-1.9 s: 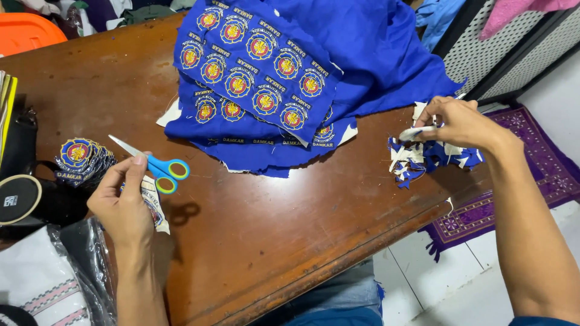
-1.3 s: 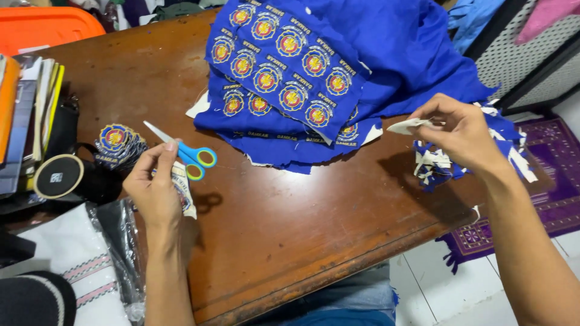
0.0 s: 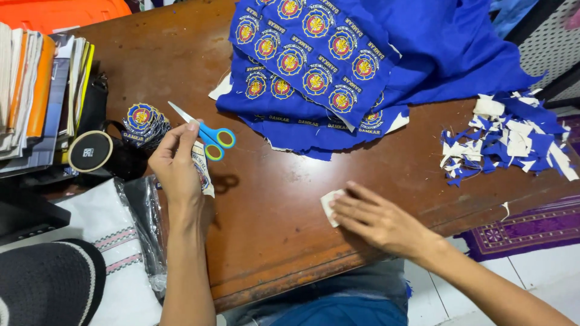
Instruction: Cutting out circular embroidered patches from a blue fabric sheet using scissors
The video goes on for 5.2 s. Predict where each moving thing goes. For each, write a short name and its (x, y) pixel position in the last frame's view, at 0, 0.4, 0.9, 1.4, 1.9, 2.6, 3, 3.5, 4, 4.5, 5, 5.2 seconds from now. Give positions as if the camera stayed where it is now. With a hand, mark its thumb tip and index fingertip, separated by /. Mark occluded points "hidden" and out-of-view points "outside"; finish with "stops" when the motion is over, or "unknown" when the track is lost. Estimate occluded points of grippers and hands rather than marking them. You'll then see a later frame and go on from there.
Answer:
blue-handled scissors: (205, 133) (198, 128) (249, 138) (258, 139) (248, 130) (279, 115) (300, 97) (295, 108) (297, 109) (307, 133) (295, 160) (295, 159)
single embroidered patch on a blue square: (202, 170) (196, 167) (240, 172) (254, 171) (253, 166) (251, 168) (240, 139) (225, 127) (240, 125) (236, 125) (240, 133) (235, 132)
white fabric scrap: (334, 206) (434, 114) (403, 102) stops
left hand: (192, 125)/(197, 125) (187, 122)/(193, 120) (240, 128)/(245, 136) (251, 132)/(252, 132) (240, 128)/(241, 128) (262, 135)/(254, 150) (242, 129)/(243, 132) (227, 140)/(235, 129) (234, 143)/(241, 130) (238, 130)/(225, 112) (249, 131)/(239, 120) (242, 129)/(232, 121)
right hand: (353, 222)/(338, 210) (445, 119)/(445, 109) (421, 85)/(433, 73) (324, 102)/(311, 102) (266, 139)/(272, 130) (288, 124)/(292, 117) (303, 113)/(313, 106) (297, 123)/(313, 124) (304, 119)/(307, 113) (304, 156)/(319, 148) (297, 183)/(312, 177) (297, 181)/(310, 178)

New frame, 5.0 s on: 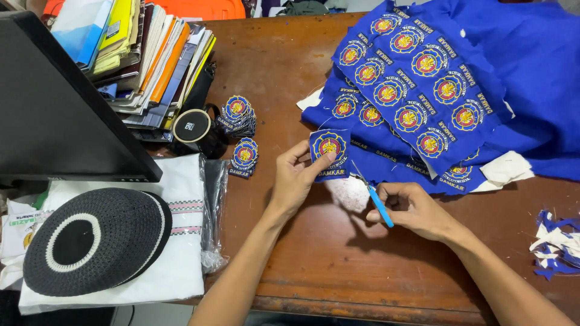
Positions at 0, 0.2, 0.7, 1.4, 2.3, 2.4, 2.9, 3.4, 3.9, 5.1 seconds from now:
blue-handled scissors: (372, 193) (374, 193) (374, 197) (376, 193) (376, 197) (375, 197) (373, 199) (373, 153) (361, 139) (358, 151)
single embroidered patch on a blue square: (330, 152) (327, 150) (322, 147) (335, 152) (334, 154) (334, 153) (332, 152) (335, 110) (328, 95) (325, 114)
left hand: (340, 154)/(331, 139) (335, 150)/(327, 139) (330, 145)/(322, 136) (358, 167)/(338, 145) (358, 168)/(338, 148) (358, 168)/(338, 147) (354, 170)/(338, 142) (357, 129)/(339, 110) (349, 110)/(332, 94) (344, 128)/(328, 111)
right hand: (368, 216)/(384, 215) (371, 215)/(383, 216) (371, 221)/(379, 222) (373, 213)/(373, 216) (373, 219)/(377, 220) (374, 219)/(377, 220) (373, 221)/(378, 222) (370, 170)/(375, 179) (357, 157)/(366, 161) (357, 167)/(359, 174)

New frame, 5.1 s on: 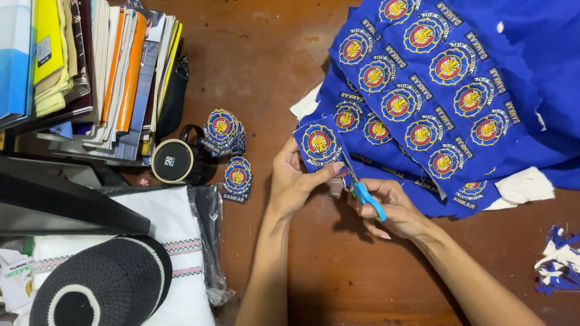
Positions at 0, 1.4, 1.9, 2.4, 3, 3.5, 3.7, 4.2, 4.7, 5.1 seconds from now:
single embroidered patch on a blue square: (319, 144) (321, 145) (319, 145) (326, 148) (324, 148) (323, 149) (323, 149) (323, 149) (325, 145) (331, 141)
left hand: (342, 164)/(323, 137) (344, 166)/(326, 139) (344, 166)/(326, 139) (346, 173)/(330, 143) (346, 173)/(329, 142) (342, 176)/(327, 140) (342, 178)/(328, 142) (341, 176)/(327, 142) (337, 173)/(322, 133) (343, 169)/(332, 141)

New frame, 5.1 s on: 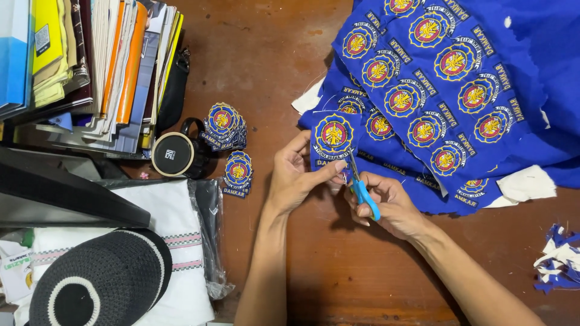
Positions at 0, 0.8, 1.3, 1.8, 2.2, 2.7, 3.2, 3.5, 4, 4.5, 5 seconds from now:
left hand: (345, 164)/(334, 136) (351, 159)/(335, 138) (352, 158)/(336, 137) (352, 157)/(336, 137) (349, 154)/(332, 135) (350, 154)/(333, 135) (351, 154)/(334, 135) (353, 155)/(336, 136) stops

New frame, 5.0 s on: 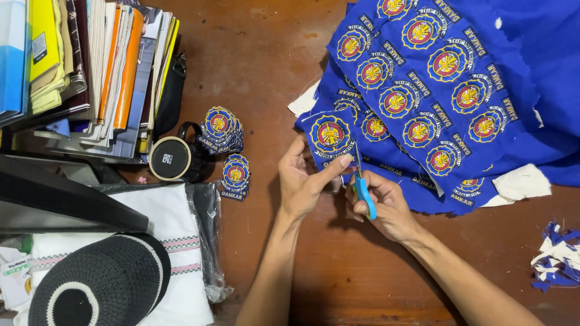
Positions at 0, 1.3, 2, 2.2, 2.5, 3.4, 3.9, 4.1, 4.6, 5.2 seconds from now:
single embroidered patch on a blue square: (331, 136) (346, 124) (353, 132) (356, 139) (359, 145) stops
left hand: (351, 159)/(333, 140) (336, 152)/(329, 148) (340, 162)/(337, 143) (340, 163)/(338, 141) (336, 167)/(339, 143) stops
right hand: (350, 207)/(354, 197) (353, 209)/(365, 201) (360, 214)/(366, 206) (362, 218)/(367, 210) (365, 220)/(366, 213) (361, 218)/(363, 211) (359, 216)/(361, 210) (360, 217)/(362, 211) (355, 218)/(360, 210) (354, 218)/(361, 210)

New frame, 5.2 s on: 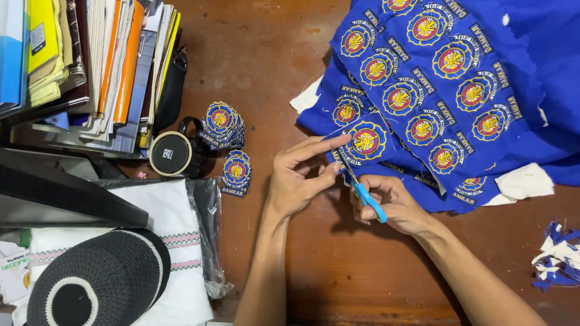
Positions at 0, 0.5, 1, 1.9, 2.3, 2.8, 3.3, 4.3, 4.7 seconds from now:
right hand: (356, 216)/(363, 207) (352, 215)/(360, 208) (352, 214)/(358, 207) (355, 214)/(357, 205) (354, 215)/(353, 204) (352, 214)/(355, 205) (362, 223)/(362, 214) (373, 222)/(378, 214) (371, 220)/(375, 212)

